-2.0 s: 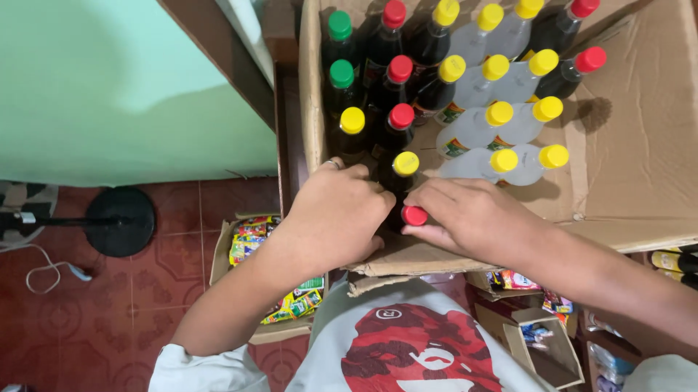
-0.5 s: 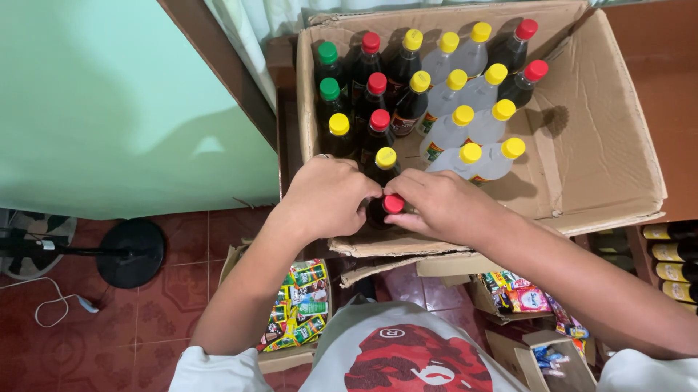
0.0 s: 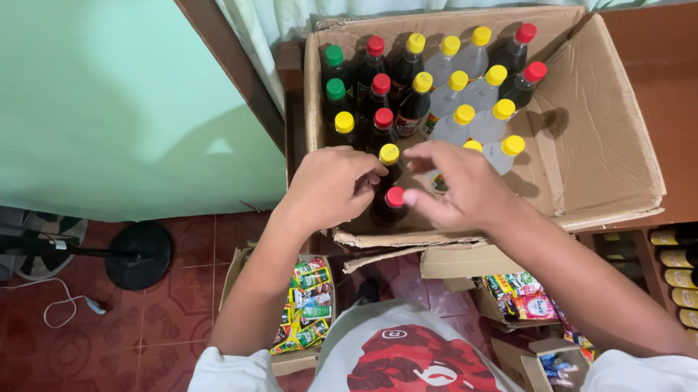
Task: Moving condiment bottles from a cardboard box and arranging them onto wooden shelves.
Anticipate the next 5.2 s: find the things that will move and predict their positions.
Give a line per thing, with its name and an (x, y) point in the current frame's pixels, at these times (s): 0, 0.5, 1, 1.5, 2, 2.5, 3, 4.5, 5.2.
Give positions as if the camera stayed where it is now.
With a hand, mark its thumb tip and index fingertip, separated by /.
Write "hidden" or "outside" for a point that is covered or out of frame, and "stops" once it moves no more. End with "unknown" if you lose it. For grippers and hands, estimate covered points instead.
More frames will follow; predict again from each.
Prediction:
left hand: (368, 187)/(380, 175) (351, 174)/(363, 163) (606, 282)/(622, 231) outside outside outside outside outside outside
right hand: (407, 195)/(412, 155) (503, 144)/(499, 126) outside outside outside outside outside outside outside

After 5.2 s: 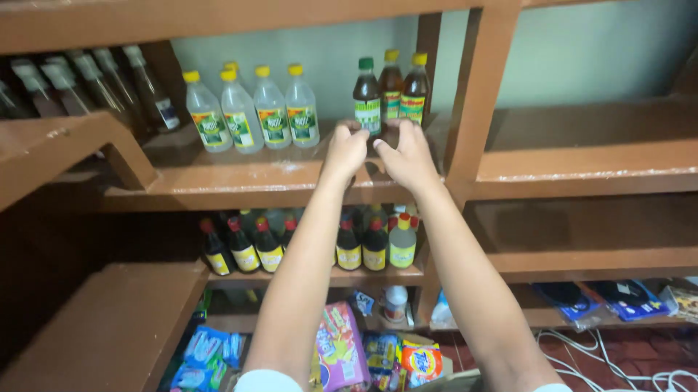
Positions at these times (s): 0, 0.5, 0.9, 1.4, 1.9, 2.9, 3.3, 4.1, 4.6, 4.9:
fish sauce bottle with green cap: (368, 101) (368, 101) (372, 121) (370, 129) (363, 132) (350, 131) (347, 132) (358, 125) (368, 126) (369, 134)
brown vinegar bottle with yellow cap: (390, 89) (390, 89) (390, 89) (390, 89) (390, 89) (387, 112) (386, 142) hidden hidden (396, 133)
brown vinegar bottle with yellow cap: (414, 94) (414, 94) (414, 94) (414, 94) (414, 94) (406, 119) (421, 145) hidden hidden (442, 132)
left hand: (365, 130)/(359, 125) (360, 132)/(352, 118) (355, 117)/(352, 121) (365, 111)/(364, 122) (379, 123)/(356, 121) (372, 133)/(345, 129) (362, 127)/(342, 122) (376, 131)/(353, 124) (378, 125)/(355, 115) (385, 136)/(367, 121)
right hand: (378, 143)/(392, 121) (392, 108)/(385, 104) (400, 109)/(388, 117) (396, 108)/(377, 118) (414, 124)/(424, 114) (373, 92)/(394, 82) (376, 99)/(397, 94) unknown

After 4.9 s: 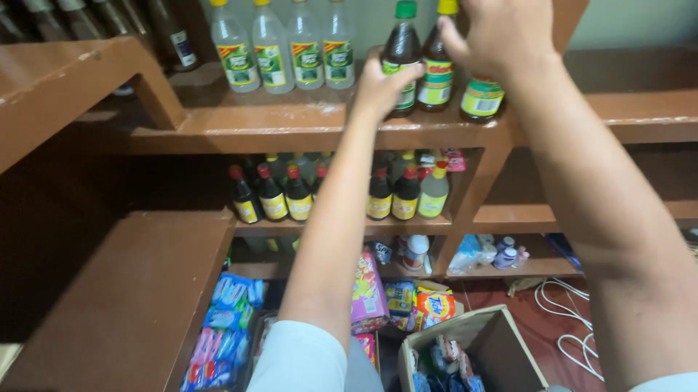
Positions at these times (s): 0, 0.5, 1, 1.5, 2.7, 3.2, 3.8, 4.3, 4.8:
fish sauce bottle with green cap: (402, 63) (395, 60) (367, 66) stops
clear vinegar bottle with yellow cap: (233, 50) (233, 50) (233, 50) (233, 50) (222, 67) (208, 61) (189, 85) (174, 77) (164, 79)
clear vinegar bottle with yellow cap: (270, 50) (270, 50) (270, 50) (270, 50) (266, 66) (249, 62) (230, 82) (214, 76) (206, 78)
clear vinegar bottle with yellow cap: (305, 46) (305, 46) (305, 46) (305, 46) (250, 50) (225, 37) (204, 59) (190, 52) (182, 56)
clear vinegar bottle with yellow cap: (338, 46) (338, 46) (338, 46) (338, 46) (304, 60) (283, 54) (262, 71) (251, 68) (243, 71)
left hand: (421, 66)/(398, 50) (413, 67)/(414, 54) (329, 45)/(308, 28) (253, 55)/(201, 44) (259, 85)/(243, 50) (249, 85)/(227, 43) (235, 103)/(205, 64) (227, 97)/(153, 59) (274, 102)/(149, 82)
right hand: (453, 27)/(468, 8) (414, 98)/(442, 48) (372, 138)/(382, 100) (317, 19)/(358, 31) (285, 60)/(291, 41) (271, 75)/(268, 45) (252, 97)/(240, 69) (248, 76)/(249, 52) (259, 57)/(252, 51)

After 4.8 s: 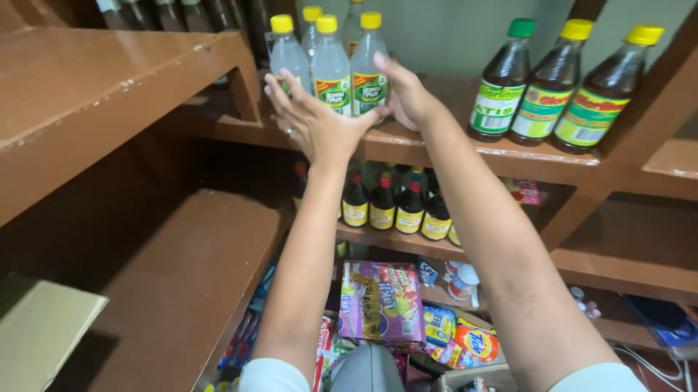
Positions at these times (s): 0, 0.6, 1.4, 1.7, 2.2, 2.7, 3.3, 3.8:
clear vinegar bottle with yellow cap: (289, 70) (287, 77) (271, 73) stops
clear vinegar bottle with yellow cap: (332, 74) (322, 80) (306, 75) stops
clear vinegar bottle with yellow cap: (370, 71) (358, 76) (344, 63) stops
clear vinegar bottle with yellow cap: (353, 33) (353, 33) (361, 29) (403, 59) (456, 48) outside (347, 43) hidden
left hand: (384, 105)/(283, 72) (376, 102)/(312, 74) (372, 84)/(376, 49) (377, 80)/(381, 45) (384, 67)/(405, 58) (367, 67)/(418, 70) (290, 176)/(379, 165) unknown
right hand: (380, 58)/(365, 50) (353, 91)/(359, 64) (373, 50)/(376, 55) (385, 76)/(424, 35) (409, 90)/(437, 61) (450, 21)/(405, 46) (400, 87)/(326, 148) unknown

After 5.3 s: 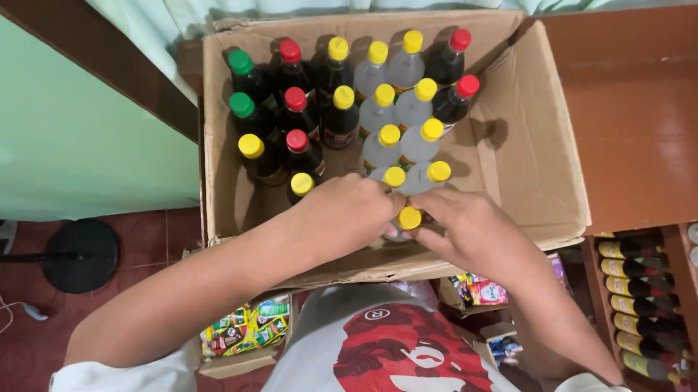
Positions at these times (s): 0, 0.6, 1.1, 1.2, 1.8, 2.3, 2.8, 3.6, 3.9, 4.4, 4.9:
clear vinegar bottle with yellow cap: (401, 223) (397, 226) (396, 227) (395, 229) (420, 227) stops
left hand: (387, 238)/(387, 214) (387, 230)/(383, 220) (388, 230)/(383, 222) (388, 229)/(383, 222) (399, 252)/(405, 216) (633, 364)/(643, 337) outside outside outside outside outside
right hand: (413, 236)/(412, 208) (411, 238)/(411, 217) (410, 236)/(412, 222) (411, 237)/(411, 223) (470, 244)/(471, 215) (624, 314)/(628, 306) outside outside outside outside outside

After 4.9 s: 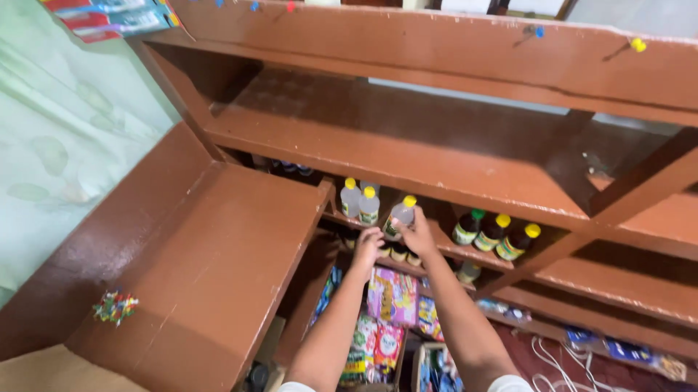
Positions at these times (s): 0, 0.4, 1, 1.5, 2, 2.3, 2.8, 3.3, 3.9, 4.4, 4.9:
clear vinegar bottle with yellow cap: (400, 219) (393, 262) (392, 330) outside outside outside outside outside outside outside outside
left hand: (378, 234)/(380, 229) (378, 265)/(396, 266) (376, 343)/(397, 335) outside outside outside outside outside outside outside outside
right hand: (392, 221)/(399, 208) (396, 261)/(393, 245) (395, 304)/(378, 306) outside outside outside outside outside outside outside outside

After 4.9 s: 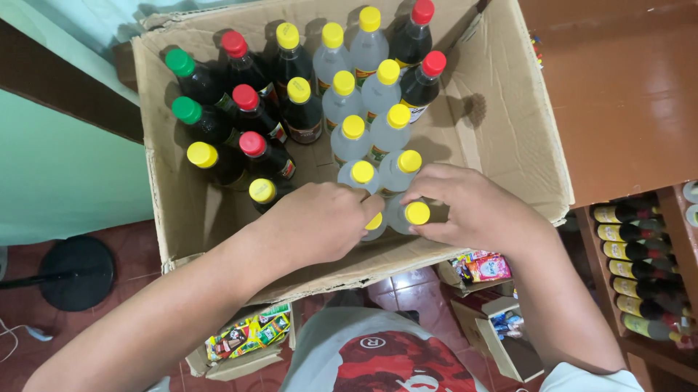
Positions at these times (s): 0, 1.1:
clear vinegar bottle with yellow cap: (407, 213) (455, 267)
left hand: (365, 231)/(366, 213) (546, 325)/(531, 296)
right hand: (414, 230)/(406, 203) outside/(612, 322)

